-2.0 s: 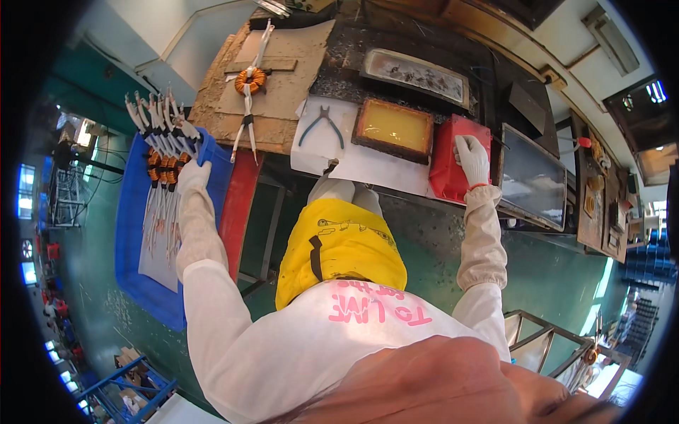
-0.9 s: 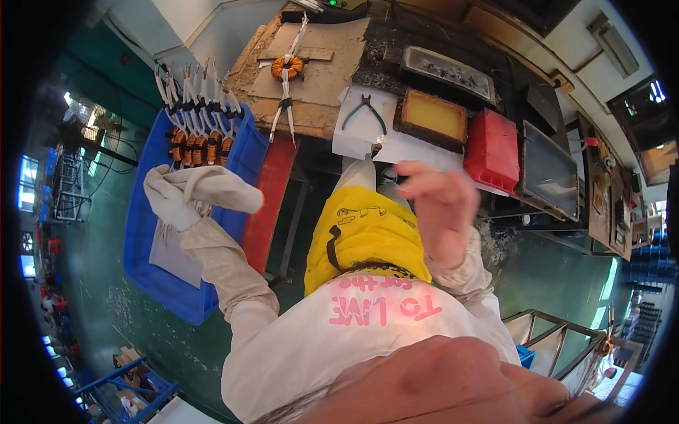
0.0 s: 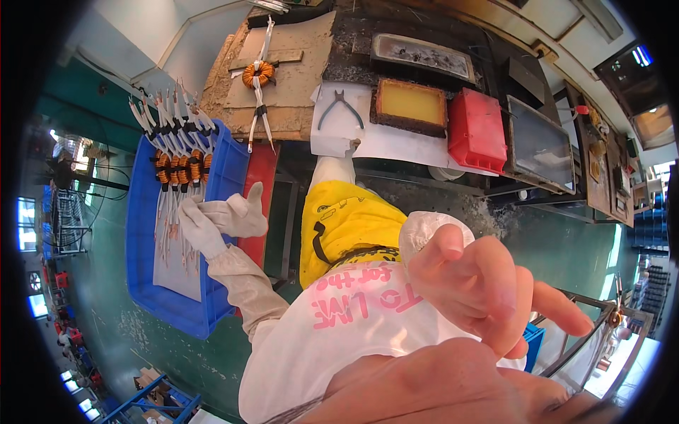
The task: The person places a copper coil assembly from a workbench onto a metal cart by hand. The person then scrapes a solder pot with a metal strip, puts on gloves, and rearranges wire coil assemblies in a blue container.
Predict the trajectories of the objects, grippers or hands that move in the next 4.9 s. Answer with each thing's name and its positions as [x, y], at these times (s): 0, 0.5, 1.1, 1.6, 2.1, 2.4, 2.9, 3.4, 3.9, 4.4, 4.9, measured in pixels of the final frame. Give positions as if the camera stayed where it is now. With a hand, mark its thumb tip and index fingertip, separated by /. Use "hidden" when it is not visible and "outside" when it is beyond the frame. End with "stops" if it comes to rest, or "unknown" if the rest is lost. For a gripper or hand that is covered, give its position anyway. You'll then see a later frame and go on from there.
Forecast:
silver metal strip: hidden hidden hidden hidden hidden [266, 7] [236, 2] outside [370, 27] [395, 46] [400, 51]
white work glove with red cuff: [238, 214] [257, 199] [305, 161] [303, 161] [300, 141] [301, 138] [299, 138] [305, 142] [313, 139] [332, 135] [329, 135]
left hand: [186, 201]/[196, 197] [203, 188]/[219, 177] [243, 106]/[250, 105] [272, 4]/[269, 7] [288, 12]/[269, 17] [281, 15]/[273, 23] [243, 7]/[246, 12] outside [334, 30]/[333, 38] [374, 41]/[372, 47] [380, 45]/[377, 51]
right hand: [509, 362]/[591, 327] [318, 201]/[320, 147] [330, 178]/[322, 173] [316, 173]/[313, 171] [324, 147]/[326, 150] [324, 144]/[325, 146] [320, 146]/[320, 147] [320, 162]/[317, 158] [317, 164]/[316, 156] [329, 162]/[330, 149] [325, 162]/[327, 152]

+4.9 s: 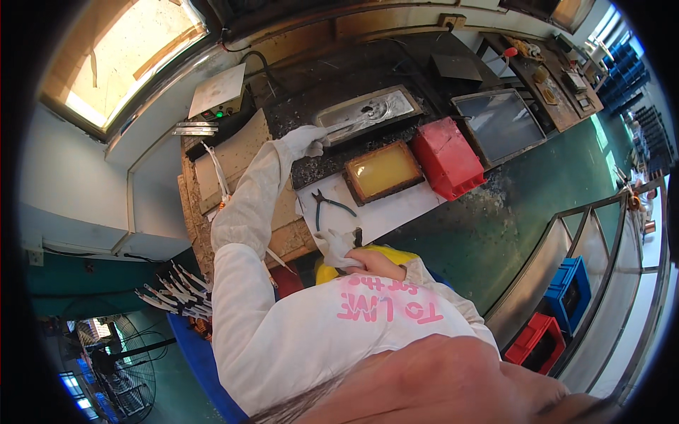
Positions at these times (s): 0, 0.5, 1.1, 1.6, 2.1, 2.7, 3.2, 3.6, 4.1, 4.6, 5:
white work glove with red cuff: [337, 248] [338, 246] [335, 249] [338, 246] [335, 250] [306, 290] [301, 288] [331, 282] [334, 322] [335, 330] [345, 355]
left hand: [323, 129]/[324, 136] [321, 134]/[314, 136] [312, 141]/[307, 138] [316, 134]/[314, 132] [304, 129]/[304, 123] [269, 268]/[270, 262] [300, 307]/[303, 308] [353, 302]/[347, 298] [342, 318]/[335, 320] [342, 328]/[332, 328] [350, 362]/[341, 361]
right hand: [349, 272]/[345, 262] [349, 270]/[344, 259] [347, 273]/[341, 261] [347, 272]/[342, 261] [344, 277]/[340, 265] [322, 300]/[316, 293] [303, 297]/[309, 291] [340, 295]/[340, 292] [383, 270]/[384, 251] [385, 266]/[389, 258] [389, 268]/[390, 259]

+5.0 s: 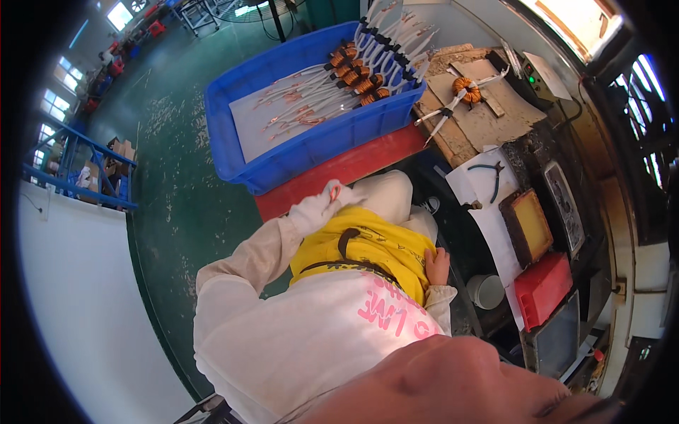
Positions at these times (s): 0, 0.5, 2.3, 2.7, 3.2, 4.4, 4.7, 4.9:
white work glove with red cuff: [342, 197] [270, 139] [393, 163] [383, 193] [421, 196] [447, 249] [444, 262] [442, 270]
left hand: [335, 203]/[330, 194] [253, 152]/[250, 151] [384, 189]/[380, 187] [392, 211]/[384, 209] [414, 242]/[405, 239] [418, 251]/[416, 241] [390, 209]/[389, 204] [386, 210]/[390, 202]
right hand: [427, 250]/[434, 250] [353, 156]/[351, 133] [404, 199]/[408, 192] [378, 230]/[379, 213] [450, 185]/[431, 163] [439, 232]/[455, 219] [440, 244]/[444, 244] [438, 252]/[442, 250]

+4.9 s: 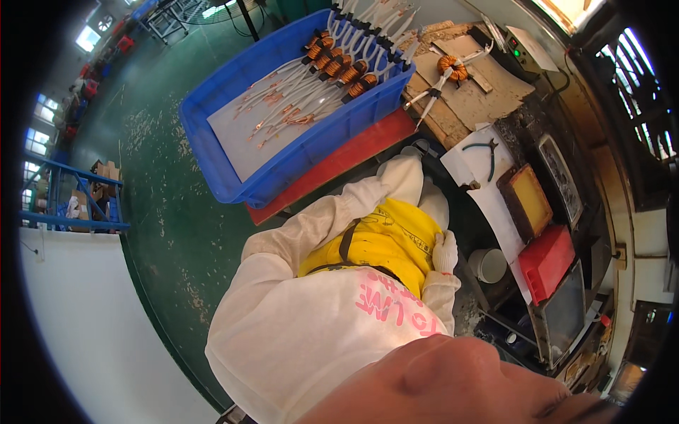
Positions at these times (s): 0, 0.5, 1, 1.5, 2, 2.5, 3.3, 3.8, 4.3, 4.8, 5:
white work glove with red cuff: [446, 252] [460, 258] hidden hidden hidden hidden hidden hidden hidden hidden hidden
left hand: [384, 199]/[388, 191] [371, 211]/[372, 206] [361, 223]/[356, 226] [374, 220]/[368, 225] [380, 223]/[371, 226] [385, 215]/[381, 213] [361, 142]/[361, 132] [342, 85]/[340, 85] [353, 105]/[346, 107] [364, 112]/[356, 124] [359, 109]/[347, 116]
right hand: [440, 234]/[444, 232] [463, 238]/[460, 235] [449, 232]/[444, 232] [460, 224]/[454, 226] [477, 256]/[470, 257] [468, 244]/[466, 238] [485, 247]/[486, 244] [447, 219]/[450, 212] [439, 213]/[442, 206] [439, 211]/[441, 206] unknown

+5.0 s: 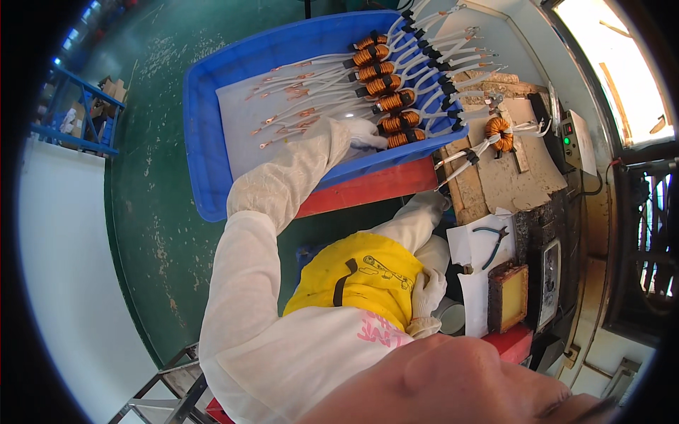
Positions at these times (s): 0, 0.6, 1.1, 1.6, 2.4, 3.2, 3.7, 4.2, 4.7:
copper coil with white leads: [371, 55] [367, 54] [369, 48] [349, 75] [349, 111] hidden hidden [352, 130] [352, 130]
left hand: [387, 146]/[370, 143] [356, 63]/[341, 70] [349, 41]/[341, 49] [328, 65]/[324, 71] [377, 82]/[369, 75] [397, 79]/[403, 69] [408, 71]/[400, 45] [391, 73]/[389, 66] [354, 70]/[359, 62]

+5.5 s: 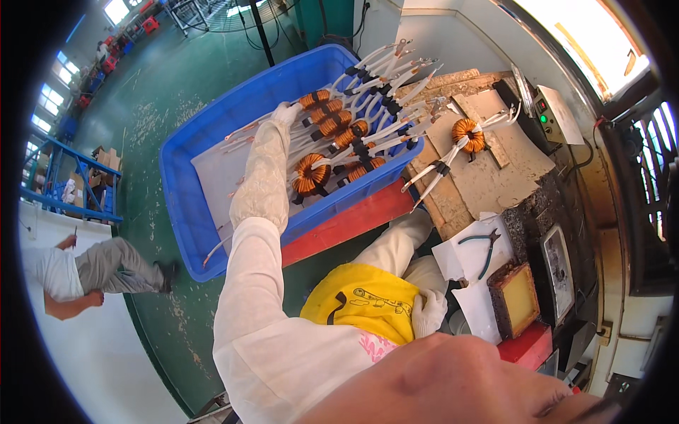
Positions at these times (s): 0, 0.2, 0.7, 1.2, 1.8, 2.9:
copper coil with white leads: [313, 100] [311, 100] [279, 112] [234, 160] [371, 324] [389, 303]
left hand: [298, 104]/[291, 105] [298, 103]/[295, 103] [266, 100]/[261, 106] [201, 148]/[193, 158] [359, 317]/[349, 315] [361, 279]/[361, 266]

